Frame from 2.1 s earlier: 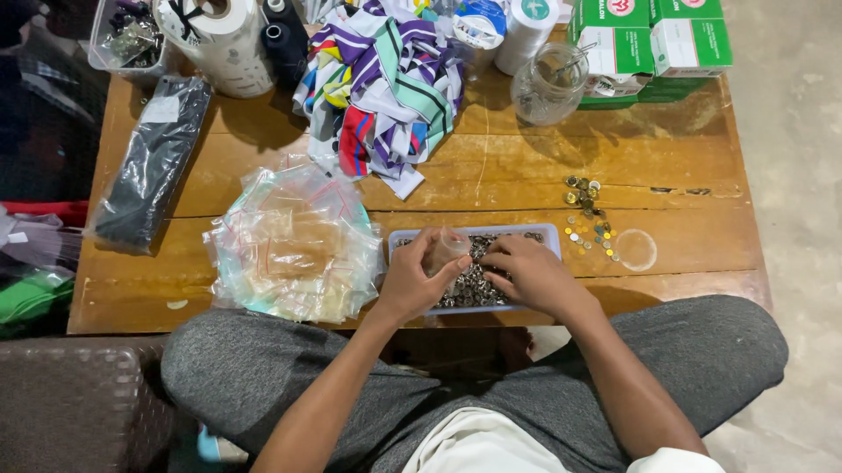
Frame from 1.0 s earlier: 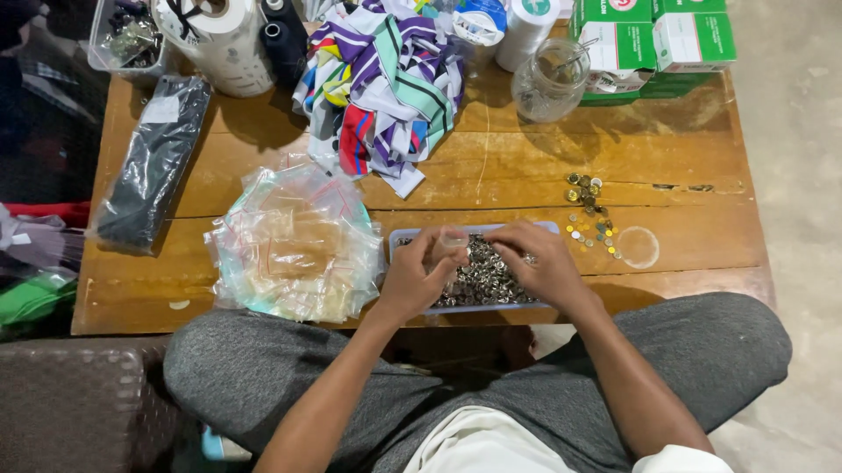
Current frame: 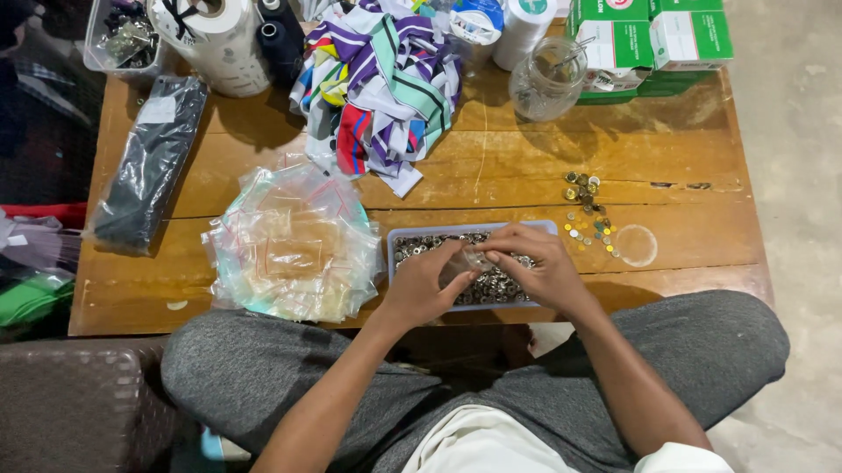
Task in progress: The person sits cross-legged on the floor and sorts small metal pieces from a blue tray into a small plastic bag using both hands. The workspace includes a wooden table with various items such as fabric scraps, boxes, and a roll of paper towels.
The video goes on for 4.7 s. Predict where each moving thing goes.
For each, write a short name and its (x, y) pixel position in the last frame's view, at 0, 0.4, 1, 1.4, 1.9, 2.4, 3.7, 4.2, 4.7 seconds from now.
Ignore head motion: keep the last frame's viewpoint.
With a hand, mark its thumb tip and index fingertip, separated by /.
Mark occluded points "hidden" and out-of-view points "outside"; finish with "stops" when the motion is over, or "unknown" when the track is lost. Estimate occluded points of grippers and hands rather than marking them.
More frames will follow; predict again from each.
small clear plastic cup: (467, 265) (478, 258) (476, 259) (471, 261) (428, 245) (426, 242) (455, 260) (456, 261) (446, 253)
left hand: (474, 278)/(470, 247) (476, 288)/(476, 258) (478, 290)/(472, 272) (497, 290)/(479, 251) (455, 255)/(443, 224) (458, 254)/(440, 217) (478, 280)/(466, 241) (480, 284)/(468, 247) (473, 270)/(456, 241)
right hand: (487, 255)/(477, 249) (499, 254)/(491, 247) (502, 261)/(493, 252) (485, 269)/(484, 265) (488, 251)/(480, 237) (460, 268)/(455, 264) (493, 259)/(487, 248) (501, 248)/(492, 238) (491, 265)/(482, 251)

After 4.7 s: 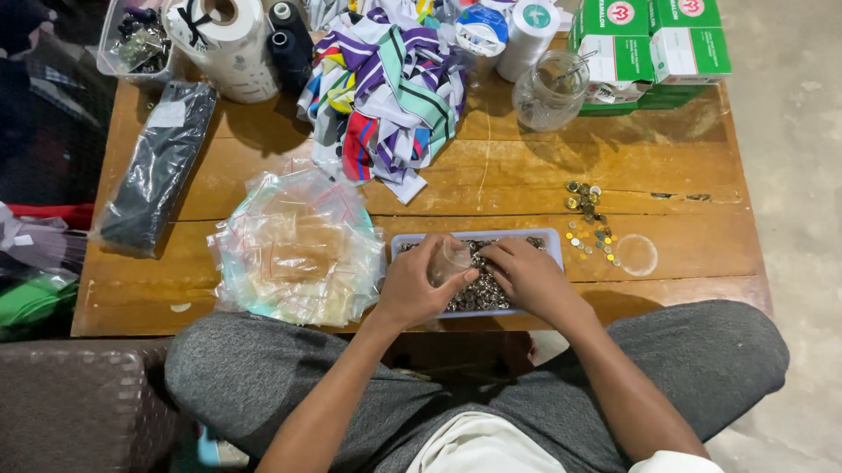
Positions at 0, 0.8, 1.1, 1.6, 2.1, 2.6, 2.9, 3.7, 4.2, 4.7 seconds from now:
small clear plastic cup: (450, 260) (457, 268) (461, 273) (470, 279) (463, 282) (463, 282) (475, 275) (472, 271) (465, 271) (470, 277)
left hand: (476, 277)/(460, 248) (484, 287)/(468, 254) (487, 292)/(471, 258) (497, 299)/(479, 264) (488, 303)/(469, 267) (474, 304)/(467, 269) (496, 291)/(487, 266) (489, 292)/(484, 263) (485, 287)/(473, 263) (481, 298)/(471, 263)
right hand: (494, 273)/(484, 259) (494, 277)/(494, 268) (496, 276)/(492, 262) (493, 281)/(498, 272) (497, 267)/(493, 256) (492, 277)/(480, 270) (498, 277)/(505, 251) (492, 276)/(491, 271) (491, 260)/(485, 252) (478, 270)/(474, 265)

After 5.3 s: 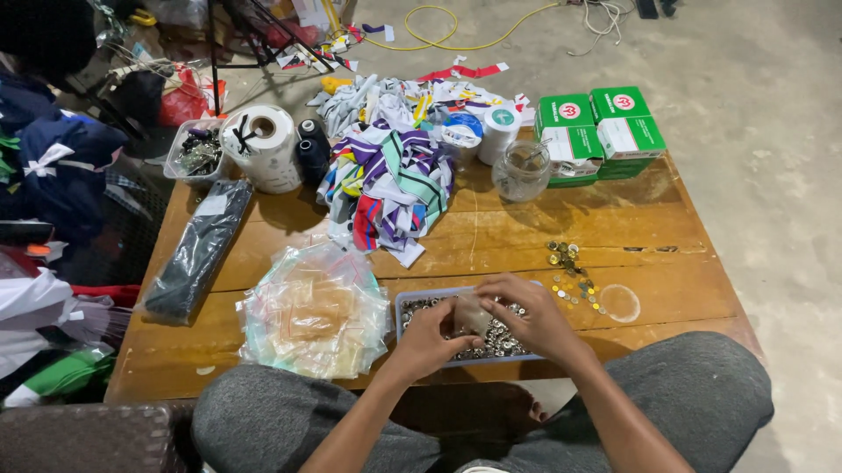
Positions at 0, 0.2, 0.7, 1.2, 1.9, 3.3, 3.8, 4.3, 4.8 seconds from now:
small clear plastic cup: (471, 314) (465, 308) (445, 305) (457, 307) (454, 308) (453, 309) (457, 312) (448, 319) (458, 335)
left hand: (484, 344)/(472, 318) (475, 336)/(465, 317) (467, 318)/(445, 313) (475, 319)/(468, 306) (474, 313)/(465, 303) (468, 323)/(464, 294) (465, 337)/(455, 305) (470, 333)/(457, 305) (479, 346)/(459, 332)
right hand: (482, 303)/(472, 293) (496, 288)/(490, 271) (486, 324)/(479, 314) (492, 325)/(489, 322) (488, 322)/(496, 316) (485, 331)/(471, 307) (486, 330)/(479, 322) (482, 323)/(480, 318) (479, 326)/(470, 317)

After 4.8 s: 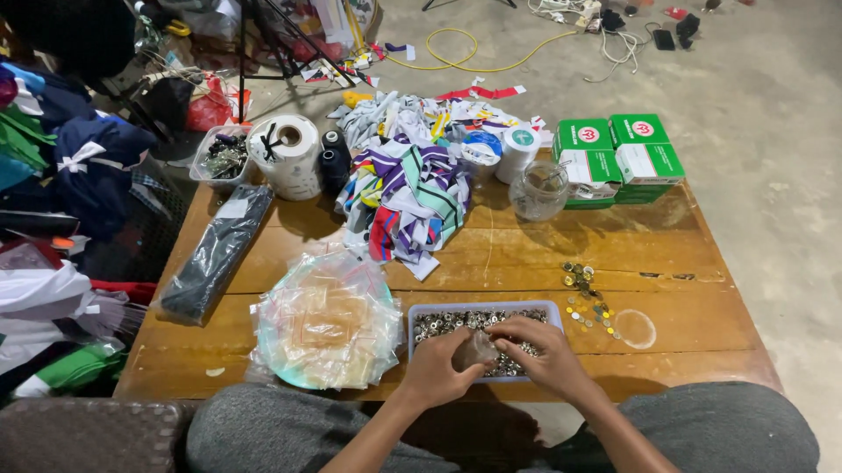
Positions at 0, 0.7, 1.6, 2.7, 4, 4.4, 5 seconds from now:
small clear plastic cup: (475, 351) (451, 326) (476, 349) (460, 327) (454, 325) (459, 327) (465, 332)
left hand: (495, 363)/(475, 347) (464, 329)/(463, 317) (485, 361)/(480, 332) (475, 327)/(471, 315) (467, 326)/(466, 316) (473, 329)/(469, 317) (485, 342)/(477, 321)
right hand: (497, 343)/(487, 333) (508, 344)/(500, 336) (498, 340)/(500, 336) (501, 332)/(491, 323) (476, 344)/(477, 334) (485, 334)/(480, 323) (505, 320)/(496, 316)

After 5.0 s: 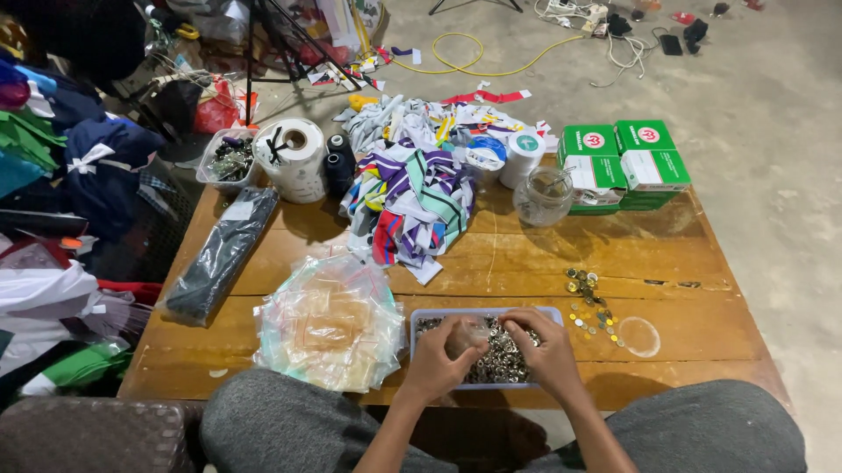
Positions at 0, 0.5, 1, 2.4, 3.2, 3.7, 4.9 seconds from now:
left hand: (488, 347)/(480, 326) (483, 348)/(471, 314) (486, 348)/(477, 321) (477, 332)/(478, 326) stops
right hand: (507, 325)/(498, 321) (488, 343)/(488, 335) (501, 330)/(495, 319) (488, 346)/(485, 336) (485, 352)/(484, 343) (498, 335)/(489, 327) (496, 336)/(498, 329)

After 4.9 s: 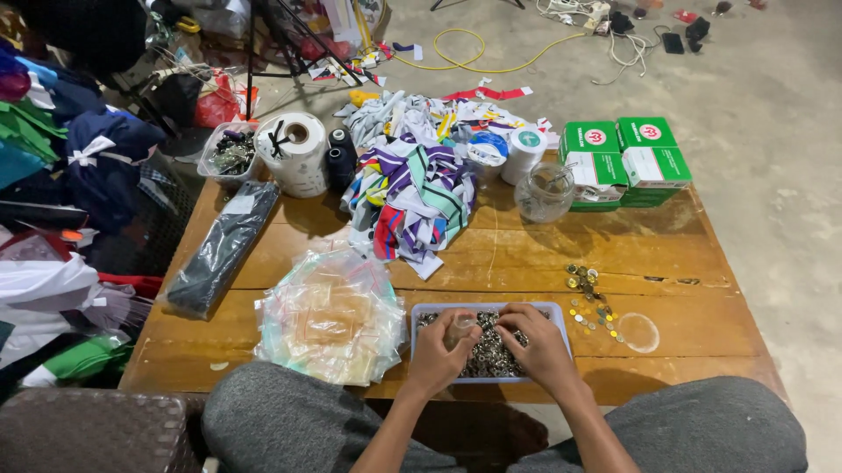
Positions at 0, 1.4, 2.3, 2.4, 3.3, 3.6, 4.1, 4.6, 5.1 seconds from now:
right hand: (497, 330)/(498, 323) (486, 343)/(481, 331) (503, 333)/(494, 320) (504, 331)/(497, 320) (502, 339)/(495, 328) (502, 335)/(498, 325) (501, 337)/(495, 320) (500, 333)/(495, 320) (499, 336)/(491, 326)

